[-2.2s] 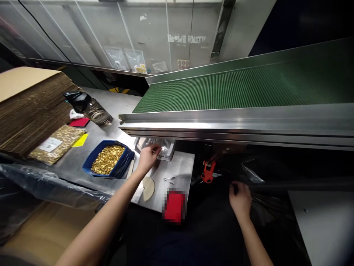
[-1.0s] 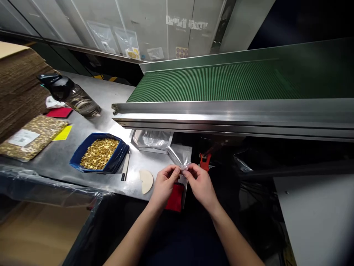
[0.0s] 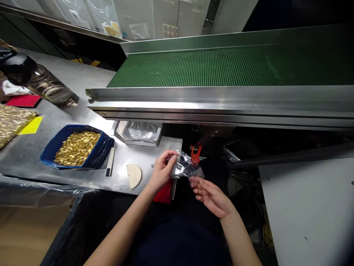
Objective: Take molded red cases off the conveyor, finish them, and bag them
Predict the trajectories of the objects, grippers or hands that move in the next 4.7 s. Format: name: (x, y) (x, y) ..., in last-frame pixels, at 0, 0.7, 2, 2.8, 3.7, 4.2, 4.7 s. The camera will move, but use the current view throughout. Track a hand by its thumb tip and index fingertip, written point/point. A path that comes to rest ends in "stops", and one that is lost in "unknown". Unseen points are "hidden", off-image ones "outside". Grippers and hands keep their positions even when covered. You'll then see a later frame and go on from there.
red molded case with black trim: (164, 192) (164, 192) (164, 192) (179, 186) (176, 197) (181, 190) (173, 198)
clear plastic bag: (186, 166) (194, 171) (166, 192) (155, 188) (174, 184) (175, 182) (170, 190)
left hand: (178, 156)/(178, 156) (182, 164)/(177, 154) (163, 189)/(157, 189) (143, 182)/(138, 196) (166, 184)/(164, 190) (172, 194)/(174, 196) (170, 203)/(168, 212)
right hand: (198, 181)/(192, 178) (202, 174)/(199, 180) (179, 186)/(182, 180) (186, 188)/(188, 188) (183, 207)/(182, 205) (183, 199)/(187, 197) (176, 204)/(175, 200)

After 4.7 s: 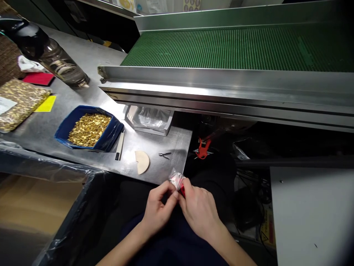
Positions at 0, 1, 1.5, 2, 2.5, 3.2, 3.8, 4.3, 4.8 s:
red molded case with black trim: (180, 188) (163, 197) (172, 206) (169, 202) (168, 211) (166, 203) (168, 202) (169, 204) (171, 205)
clear plastic bag: (177, 180) (166, 195) (176, 201) (172, 198) (171, 206) (169, 200) (170, 199) (173, 202) (173, 202)
left hand: (177, 192)/(175, 200) (152, 198)/(148, 210) (162, 227)/(171, 177) (165, 194)/(179, 188) (165, 189)/(179, 198) (168, 194)/(175, 181) (177, 219)/(175, 192) (179, 217)/(175, 190) (176, 217)/(174, 194)
right hand: (182, 194)/(182, 189) (182, 211)/(173, 217) (180, 185)/(182, 184) (189, 178)/(189, 176) (184, 186)/(182, 186) (175, 188)/(176, 190) (174, 205)/(173, 202) (178, 219)/(172, 211) (176, 201)/(178, 211)

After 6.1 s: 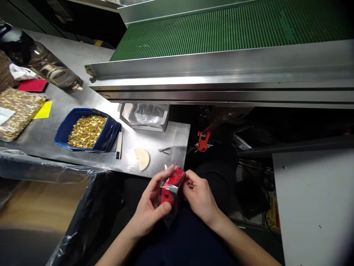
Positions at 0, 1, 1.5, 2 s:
red molded case with black trim: (171, 189) (166, 190) (183, 192) (174, 206)
clear plastic bag: (171, 194) (167, 190) (183, 192) (174, 206)
left hand: (170, 204)/(168, 174) (149, 162)/(168, 170) (197, 249)/outside (170, 217)/(172, 183)
right hand: (180, 181)/(180, 187) (176, 192)/(176, 198) (182, 175)/(182, 180) (179, 191)/(178, 199)

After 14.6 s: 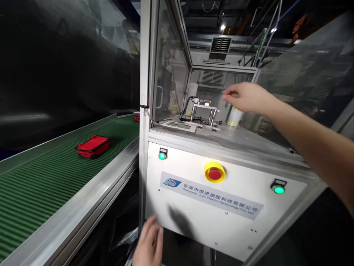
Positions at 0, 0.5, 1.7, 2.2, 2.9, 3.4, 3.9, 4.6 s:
red molded case with black trim: (93, 146) (93, 146) (98, 149) (57, 211) hidden hidden hidden hidden
left hand: (161, 230)/(164, 233) (169, 173)/(168, 173) (103, 151)/(90, 148) (28, 216)/(66, 194) unknown
right hand: (224, 99)/(228, 101) (271, 203)/(268, 199) unknown

